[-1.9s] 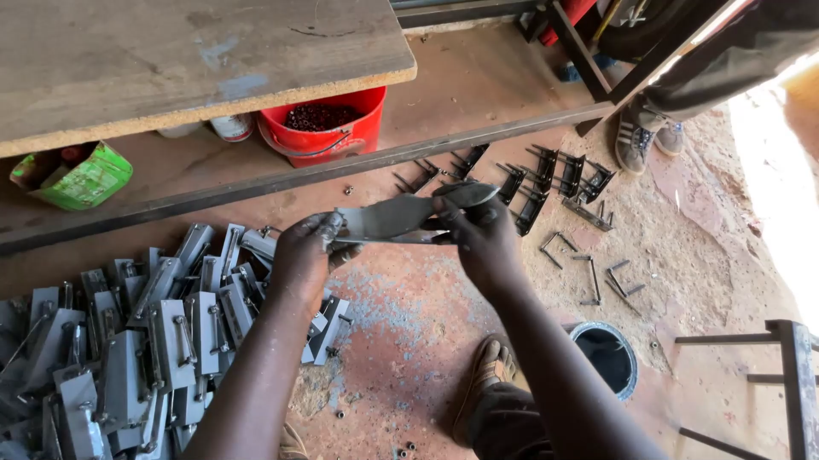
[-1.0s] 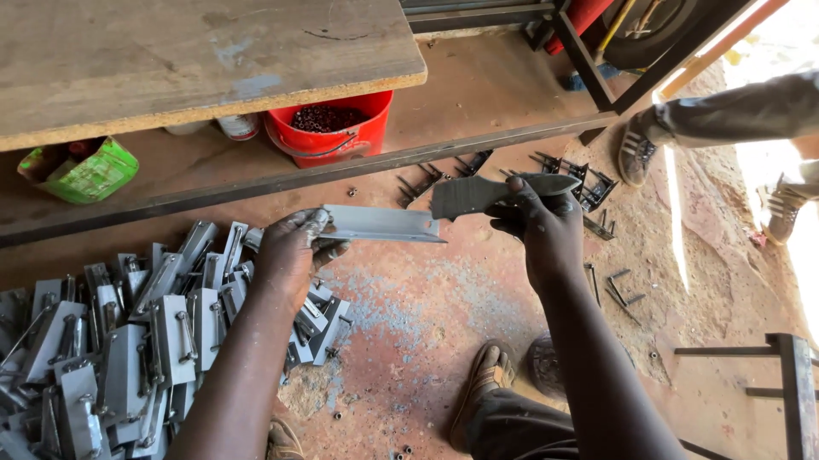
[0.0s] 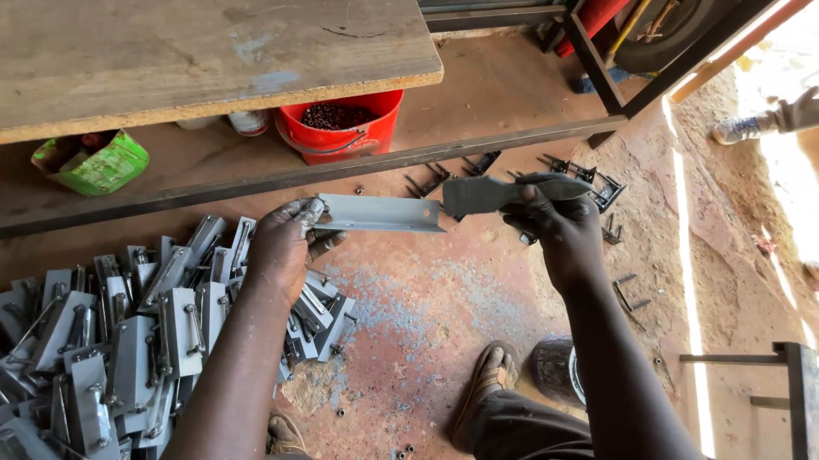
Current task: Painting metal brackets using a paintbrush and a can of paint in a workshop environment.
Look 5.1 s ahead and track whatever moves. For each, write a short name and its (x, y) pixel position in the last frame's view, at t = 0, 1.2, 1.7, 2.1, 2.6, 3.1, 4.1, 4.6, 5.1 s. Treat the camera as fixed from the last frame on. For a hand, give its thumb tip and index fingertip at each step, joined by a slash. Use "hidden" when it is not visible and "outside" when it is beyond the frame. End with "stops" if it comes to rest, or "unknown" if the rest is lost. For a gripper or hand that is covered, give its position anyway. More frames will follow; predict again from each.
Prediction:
paintbrush coated in grey paint: (509, 193) (514, 206) (458, 217) (452, 215) (526, 205) (468, 203) (404, 247) (445, 231) (479, 233)
grey metal angle bracket with holes: (380, 215) (393, 219) (406, 233) (415, 237) (392, 216) (402, 219) (379, 244) (428, 271) (423, 266)
left hand: (319, 202)/(324, 204) (343, 209)/(347, 207) (374, 223)/(378, 221) (381, 229)/(386, 221) (339, 204)/(344, 203) (345, 212)/(350, 212) (372, 237)/(375, 225) (389, 258)/(394, 254) (386, 253)/(390, 255)
right hand: (525, 190)/(524, 185) (531, 186)/(532, 191) (467, 187)/(468, 207) (461, 187)/(462, 211) (531, 186)/(534, 197) (474, 193)/(479, 193) (399, 240)/(400, 243) (431, 244)/(431, 242) (465, 215)/(465, 216)

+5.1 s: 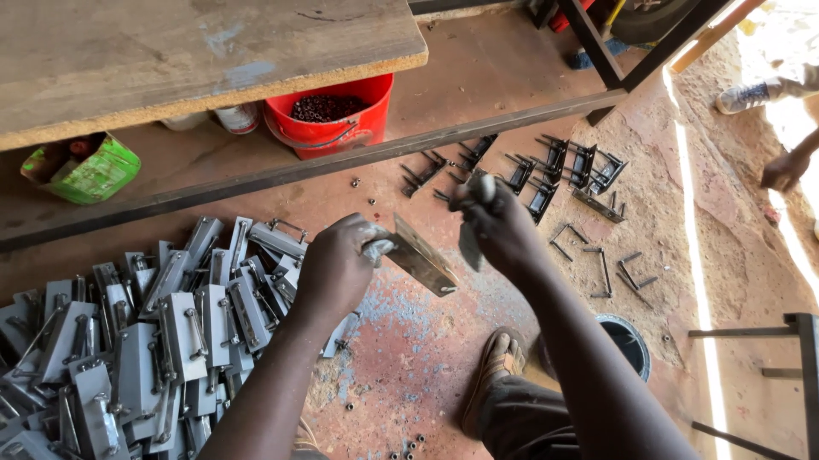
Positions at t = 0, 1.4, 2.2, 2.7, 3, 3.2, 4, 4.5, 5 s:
paintbrush coated in grey paint: (476, 220) (474, 205) (502, 207) (461, 183) (470, 206) (467, 185) (410, 215) (430, 214) (403, 222)
grey metal angle bracket with holes: (420, 257) (393, 220) (388, 222) (439, 264) (399, 228) (399, 230) (383, 232) (371, 222) (387, 248)
left hand: (381, 246)/(385, 248) (342, 217)/(349, 213) (336, 219)/(341, 217) (397, 252)/(404, 253) (350, 225)/(355, 222) (354, 230)/(357, 228) (334, 234)/(342, 229) (316, 232)/(318, 229) (347, 247)/(358, 243)
right hand: (461, 202)/(461, 203) (466, 175)/(464, 194) (502, 183)/(499, 205) (476, 152)/(468, 173) (471, 184)/(470, 198) (475, 159)/(470, 178) (404, 206)/(407, 203) (426, 201)/(427, 212) (396, 213)/(402, 220)

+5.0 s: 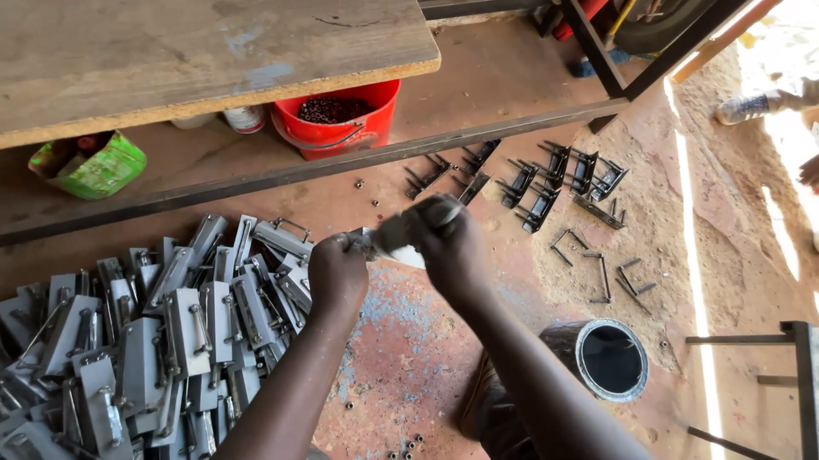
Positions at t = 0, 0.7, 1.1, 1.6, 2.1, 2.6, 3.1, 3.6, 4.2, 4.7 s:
paintbrush coated in grey paint: (412, 225) (454, 211) (610, 255) (601, 347) (621, 354) (626, 249) (453, 199) (448, 191) (443, 188) (483, 181)
grey metal angle bracket with holes: (394, 250) (392, 225) (387, 237) (412, 261) (416, 255) (424, 227) (407, 220) (412, 216) (395, 210) (383, 201)
left hand: (355, 248)/(366, 245) (337, 229)/(338, 225) (339, 230)/(341, 223) (377, 247)/(376, 248) (382, 244)/(381, 244) (378, 220)/(382, 219) (361, 210)/(369, 205) (362, 215)/(367, 214) (345, 209)/(348, 206) (326, 210)/(328, 205)
right hand: (406, 215)/(411, 223) (462, 195)/(463, 202) (613, 245)/(613, 254) (592, 346)/(598, 351) (612, 345)/(608, 354) (636, 275)/(625, 255) (486, 185)/(471, 194) (477, 175)/(468, 185) (461, 166)/(459, 178) (506, 161)/(502, 175)

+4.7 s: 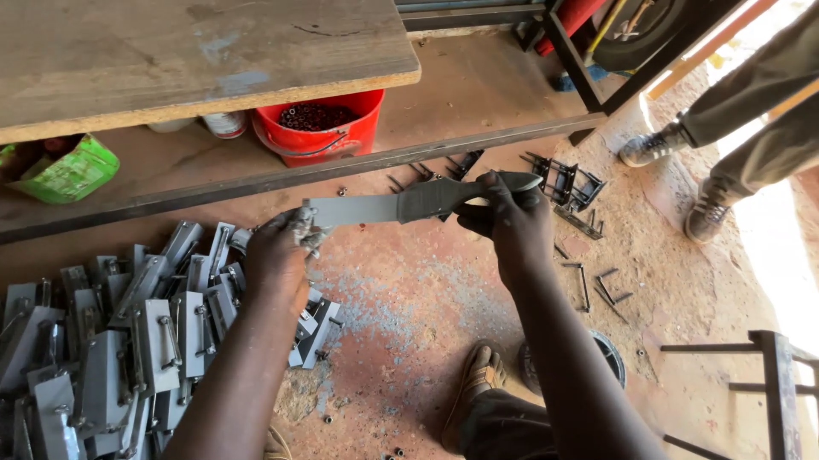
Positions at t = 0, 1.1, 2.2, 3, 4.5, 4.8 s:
paintbrush coated in grey paint: (463, 192) (431, 196) (448, 203) (409, 208) (447, 195) (448, 227)
grey metal angle bracket with holes: (365, 210) (384, 223) (414, 263) (385, 239) (401, 284) (356, 230)
left hand: (306, 217)/(308, 213) (338, 220)/(343, 220) (376, 245)/(380, 242) (338, 234)/(342, 230) (369, 257)/(382, 257) (297, 213)/(306, 203)
right hand: (486, 173)/(482, 187) (455, 180)/(450, 187) (478, 184)/(470, 189) (428, 189)/(425, 197) (475, 181)/(464, 181) (470, 216)/(464, 214)

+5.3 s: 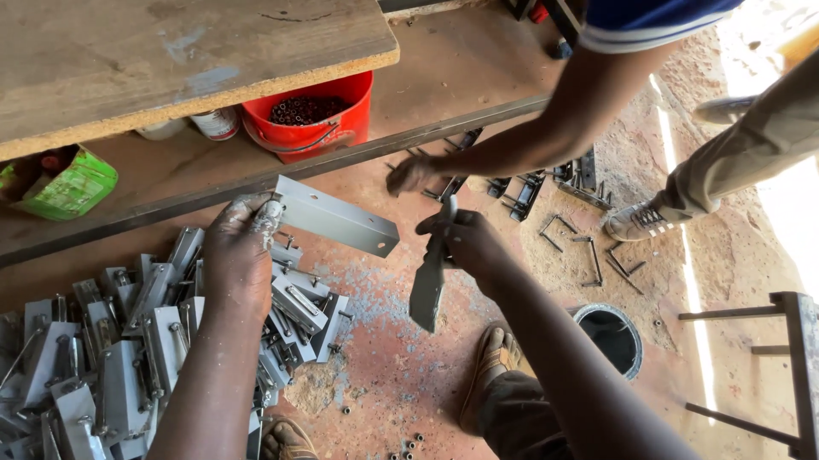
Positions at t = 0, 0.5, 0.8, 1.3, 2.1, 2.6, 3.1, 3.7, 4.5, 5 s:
paintbrush coated in grey paint: (435, 262) (444, 264) (453, 254) (468, 250) (490, 235) (422, 189) (399, 203) (458, 184) (429, 215) (456, 206)
grey metal angle bracket with holes: (335, 217) (356, 210) (359, 202) (368, 208) (362, 221) (370, 238) (384, 238) (354, 216) (364, 227) (325, 245)
left hand: (276, 203)/(276, 194) (298, 202)/(303, 196) (292, 203)/(297, 201) (294, 210)/(303, 200) (311, 226)/(310, 221) (324, 234)/(324, 228) (328, 233)/(331, 229) (293, 219)/(297, 212) (308, 213)/(313, 208) (293, 238)/(300, 229)
right hand: (433, 228)/(424, 232) (429, 230)/(419, 233) (432, 219)/(429, 218) (439, 211)/(443, 210) (464, 189)/(460, 195) (445, 164)/(430, 183) (412, 183)/(408, 201) (471, 165)/(466, 181) (445, 185)/(445, 208) (463, 176)/(461, 199)

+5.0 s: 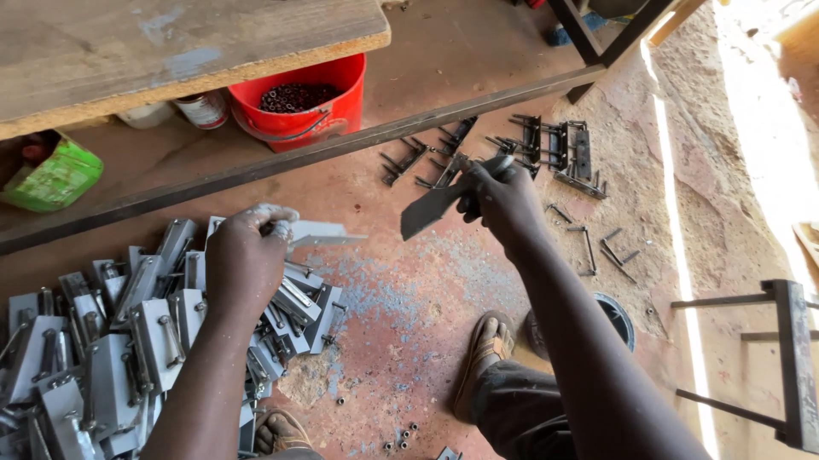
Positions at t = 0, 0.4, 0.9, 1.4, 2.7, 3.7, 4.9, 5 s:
paintbrush coated in grey paint: (452, 194) (464, 180) (466, 205) (541, 242) (537, 234) (471, 301) (513, 259) (540, 246)
grey metal angle bracket with holes: (317, 234) (343, 262) (343, 244) (395, 254) (383, 252) (317, 279) (382, 259) (392, 254)
dark square U-bolt: (557, 212) (557, 212) (557, 212) (557, 212) (546, 188) (442, 247) stops
dark square U-bolt: (589, 250) (589, 250) (589, 250) (589, 250) (558, 228) (421, 294) (458, 242) (477, 231)
left hand: (285, 227)/(292, 218) (330, 260)/(335, 257) (332, 258)/(336, 237) (370, 267)/(386, 261) (363, 257)/(363, 258) (299, 284)/(305, 272) (343, 239)/(345, 230) (348, 233)/(350, 224)
right hand: (458, 163)/(456, 187) (481, 150)/(472, 175) (470, 167)/(471, 194) (539, 248)/(535, 243) (530, 232)/(534, 248) (428, 301)/(434, 303) (462, 230)/(464, 228) (487, 226)/(479, 203)

